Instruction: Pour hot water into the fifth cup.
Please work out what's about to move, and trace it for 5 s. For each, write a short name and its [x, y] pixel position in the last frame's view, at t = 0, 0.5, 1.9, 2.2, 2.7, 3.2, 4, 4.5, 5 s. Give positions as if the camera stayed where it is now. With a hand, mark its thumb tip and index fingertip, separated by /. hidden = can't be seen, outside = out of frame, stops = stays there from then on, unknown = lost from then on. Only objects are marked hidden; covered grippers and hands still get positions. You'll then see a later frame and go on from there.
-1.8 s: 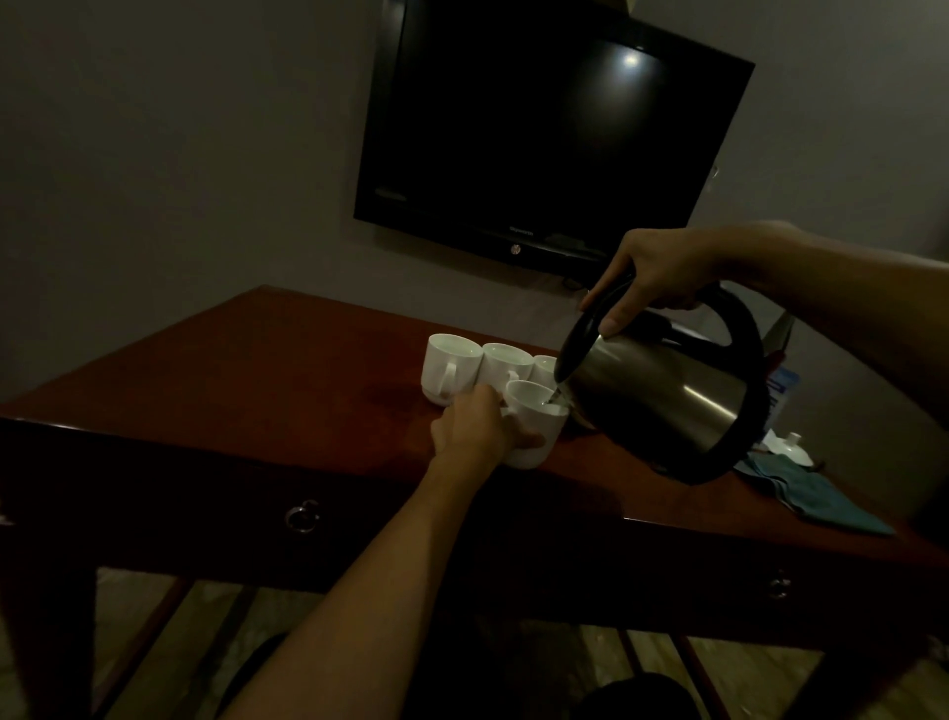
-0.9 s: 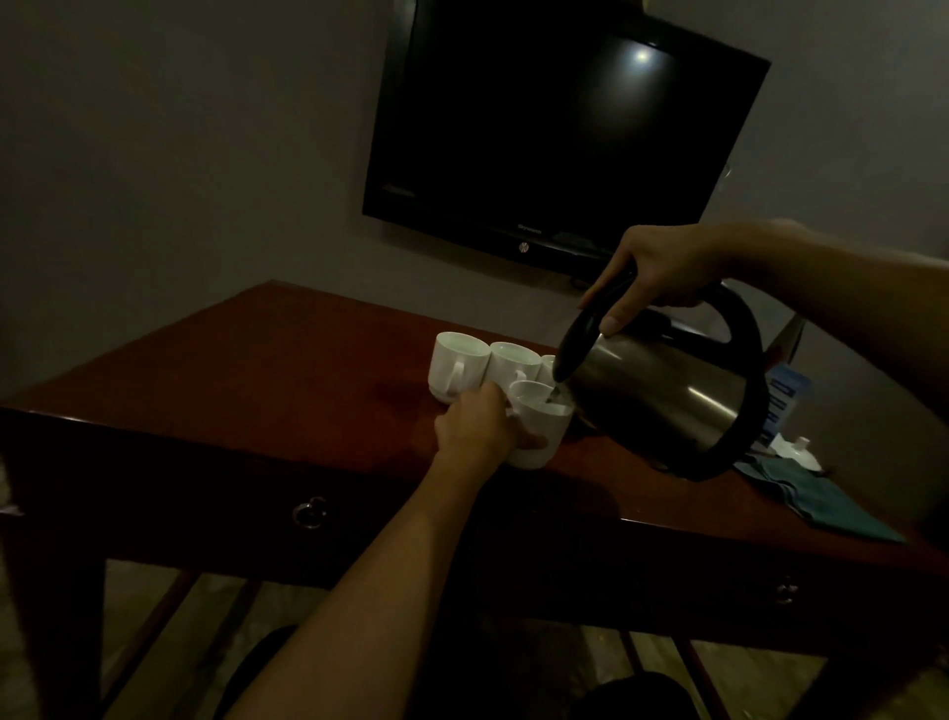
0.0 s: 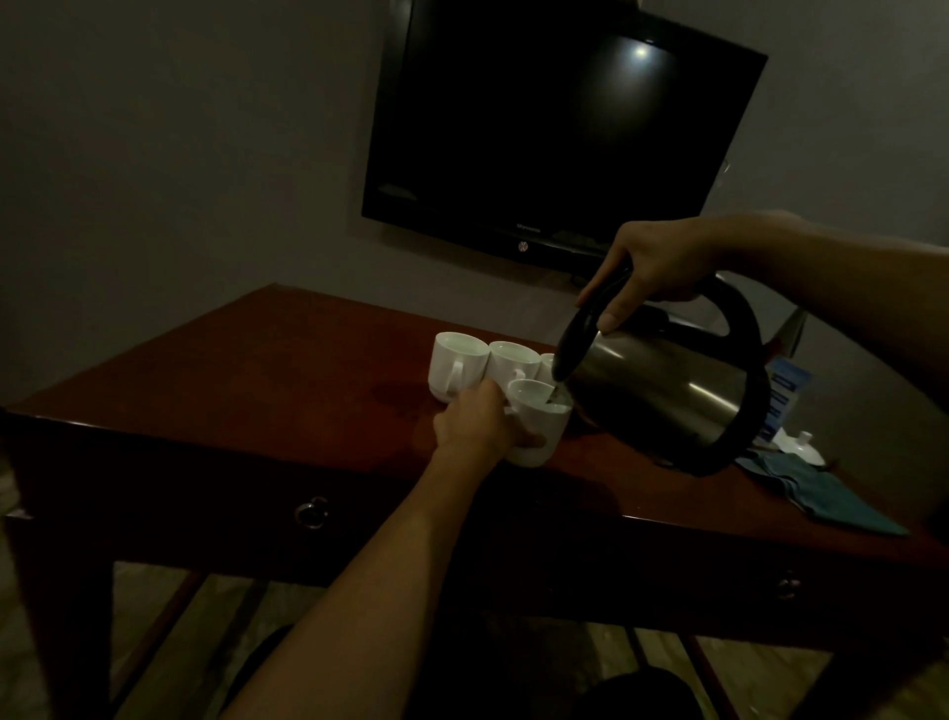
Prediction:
stainless steel electric kettle: [658, 386] [663, 379] [670, 383] [672, 380] [671, 379] [668, 381] [642, 405] [652, 425] [662, 430]
white ceramic cup: [537, 422] [537, 422] [538, 423] [537, 422] [537, 424] [536, 423] [535, 418] [513, 416] [497, 416]
left hand: [542, 440]/[506, 407] [541, 441]/[506, 409] [541, 440]/[506, 411] [542, 441]/[505, 410] [541, 438]/[504, 403] [542, 440]/[506, 405] [543, 432]/[507, 411] [523, 429]/[476, 397] [507, 428]/[453, 405]
right hand: [601, 321]/[580, 302] [602, 312]/[581, 292] [623, 311]/[596, 290] [618, 312]/[591, 293] [613, 309]/[586, 292] [618, 307]/[590, 288] [685, 346]/[683, 317] [700, 388]/[711, 356] [697, 386]/[710, 352]

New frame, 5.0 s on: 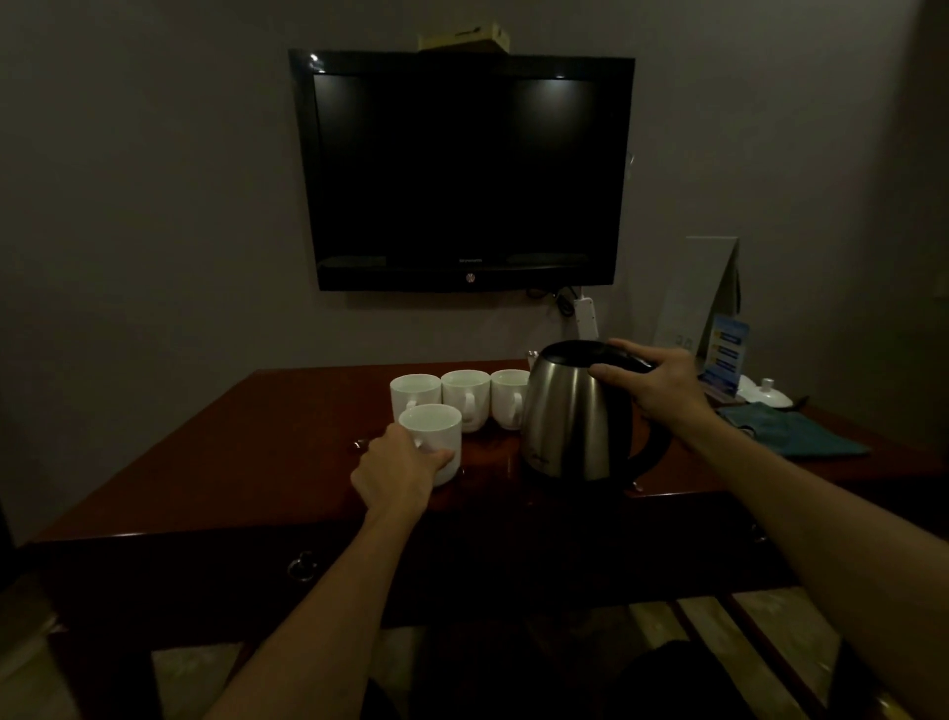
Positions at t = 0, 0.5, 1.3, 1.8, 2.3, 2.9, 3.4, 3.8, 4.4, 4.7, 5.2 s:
stainless steel electric kettle: [583, 416] [514, 426] [474, 428] [476, 429] [478, 428] [629, 410] [649, 401] [653, 397] [663, 391] stops
white ceramic cup: [432, 441] [406, 442] [357, 421] [365, 409] stops
left hand: [451, 449]/[402, 441] [425, 451]/[378, 445] [370, 427]/[326, 420] [383, 417]/[344, 412] [386, 407]/[348, 380] [517, 416]/[512, 375] [591, 427]/[581, 391] [642, 441]/[638, 409] [652, 453]/[654, 435] [648, 439]/[649, 421] [650, 429]/[644, 423]
right hand: [598, 371]/[606, 338] [535, 384]/[543, 348] [497, 384]/[502, 348] [496, 384]/[501, 347] [502, 382]/[505, 348] [657, 368]/[656, 341] [679, 357]/[677, 340] [688, 370]/[696, 362] [695, 367]/[706, 347] [704, 378]/[711, 366] [730, 389]/[724, 378]

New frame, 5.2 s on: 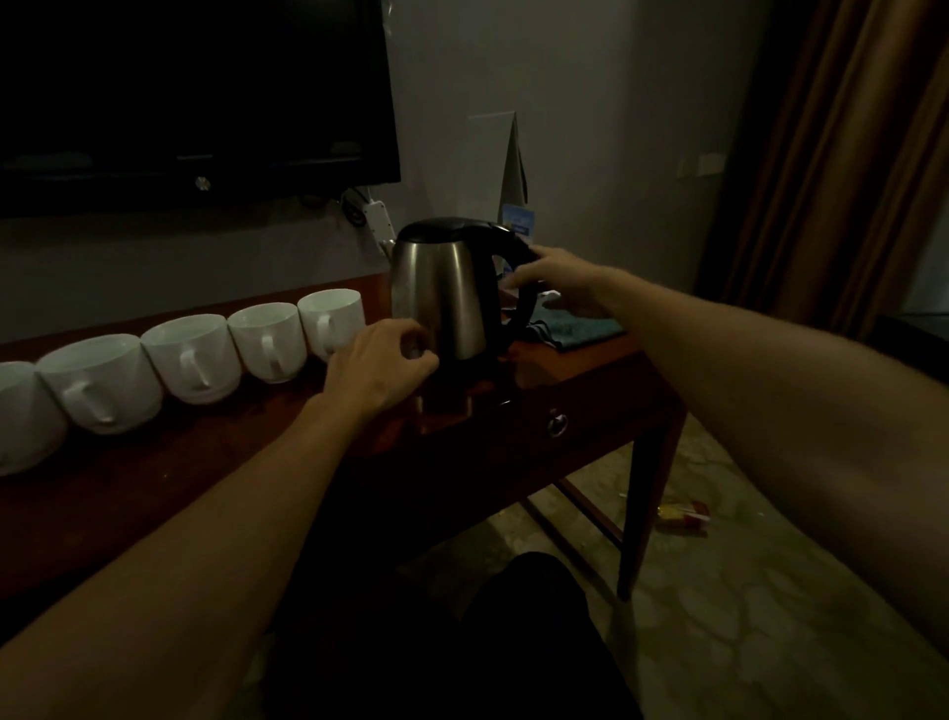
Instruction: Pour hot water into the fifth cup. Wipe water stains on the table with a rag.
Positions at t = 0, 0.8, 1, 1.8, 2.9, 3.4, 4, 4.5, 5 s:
teal cloth rag: [575, 325] [574, 302] [578, 313] [605, 342] [83, 481] [205, 385] [246, 341] [207, 349] outside
left hand: [432, 350]/[427, 342] [517, 372]/[520, 341] [530, 385]/[532, 351] [542, 378]/[530, 375] [269, 456]/[267, 458] [302, 424]/[307, 415] [311, 422]/[318, 409] [239, 456]/[248, 411] outside
right hand: [513, 285]/[508, 274] [529, 335]/[542, 319] [524, 343]/[540, 333] [575, 370]/[546, 359] [296, 397]/[296, 388] [313, 423]/[320, 403] [319, 424]/[315, 399] [259, 462]/[253, 407] outside

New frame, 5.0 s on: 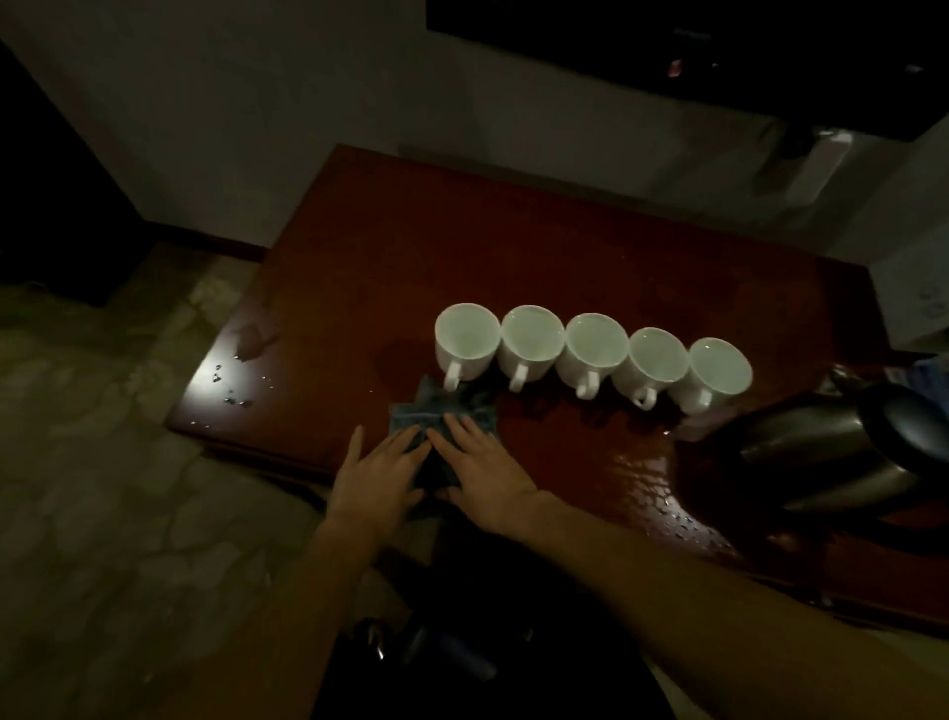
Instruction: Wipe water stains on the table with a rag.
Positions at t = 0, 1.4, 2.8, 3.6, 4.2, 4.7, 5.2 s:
teal cloth rag: [442, 428] [321, 392] [508, 435] [271, 316] [386, 237] [533, 239] [672, 274]
left hand: [412, 481]/[424, 422] [296, 484]/[315, 434] [474, 491]/[488, 440] [248, 348]/[264, 312] [376, 261]/[383, 247] [521, 270]/[518, 251] [652, 292]/[655, 275]
right hand: [427, 483]/[422, 420] [330, 441]/[327, 392] [489, 487]/[486, 430] [276, 354]/[266, 309] [390, 275]/[386, 234] [526, 280]/[524, 237] [662, 320]/[663, 267]

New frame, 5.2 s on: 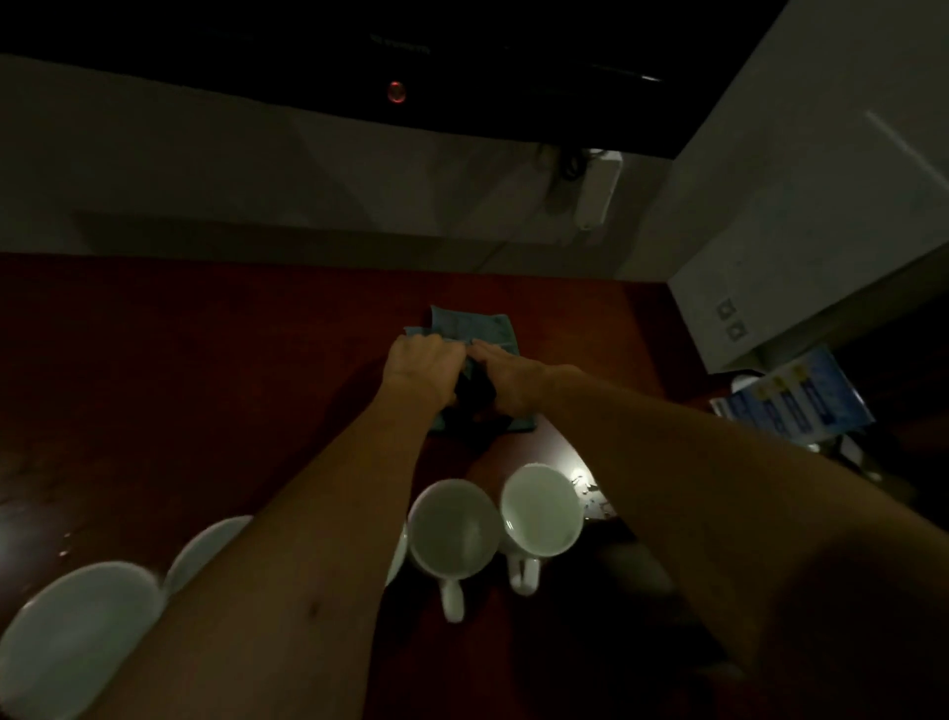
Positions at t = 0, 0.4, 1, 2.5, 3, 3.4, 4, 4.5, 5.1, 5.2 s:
teal cloth rag: [472, 356] [564, 364] [638, 396] [678, 436] [688, 449] [757, 499] [837, 568] [851, 594] [799, 549] [800, 552]
left hand: [451, 389]/[451, 361] [549, 394]/[551, 367] [623, 440]/[621, 401] [651, 464]/[658, 438] [662, 478]/[675, 454] [721, 523]/[726, 497] [840, 597]/[840, 569] [834, 634]/[836, 594] [775, 604]/[773, 529] [777, 608]/[771, 540]
right hand: [474, 420]/[461, 343] [581, 429]/[557, 353] [640, 480]/[622, 392] [681, 503]/[655, 450] [663, 506]/[657, 449] [705, 549]/[701, 494] [800, 637]/[810, 557] [838, 662]/[840, 580] [779, 618]/[763, 525] [784, 619]/[775, 528]

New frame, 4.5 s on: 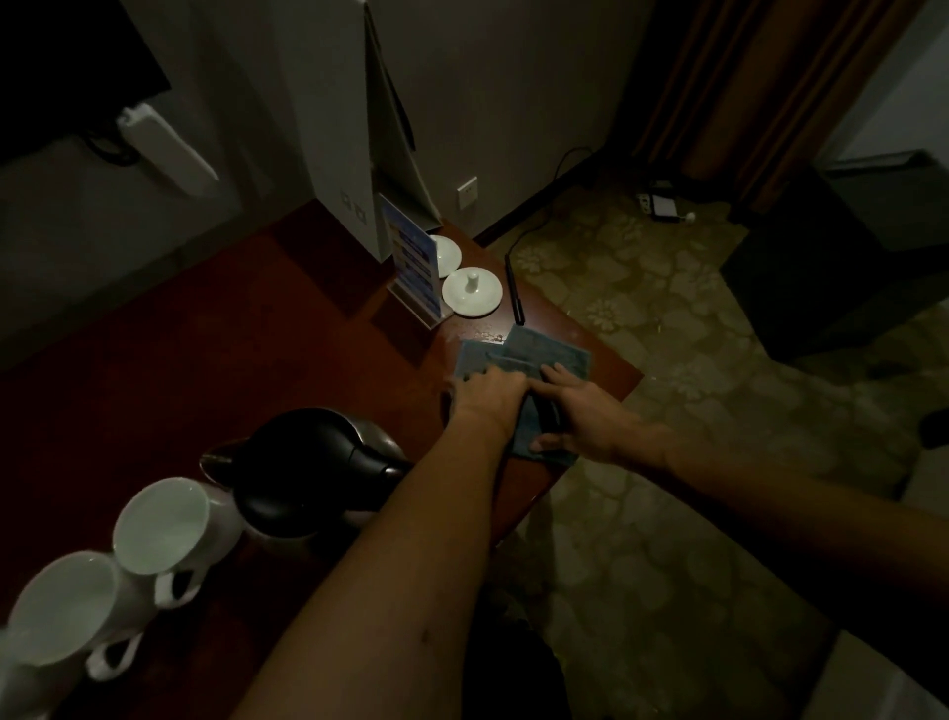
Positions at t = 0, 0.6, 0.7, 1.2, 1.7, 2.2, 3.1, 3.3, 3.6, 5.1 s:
teal cloth rag: [522, 383] [465, 378] [468, 378] [511, 385] [511, 386] [512, 397] [508, 398] [452, 396] [503, 394] [478, 412]
left hand: [511, 427]/[518, 389] [448, 440]/[450, 372] [455, 441]/[457, 381] [498, 445]/[502, 386] [477, 458]/[481, 412] [487, 350]/[483, 332] [503, 426]/[525, 359] [454, 410]/[460, 364] [504, 382]/[510, 367] [462, 401]/[460, 379]
right hand: [531, 443]/[520, 374] [470, 443]/[439, 375] [474, 441]/[448, 371] [505, 465]/[514, 377] [518, 462]/[513, 433] [535, 348]/[530, 357] [514, 422]/[521, 362] [462, 415]/[460, 359] [520, 407]/[518, 355] [495, 400]/[481, 376]

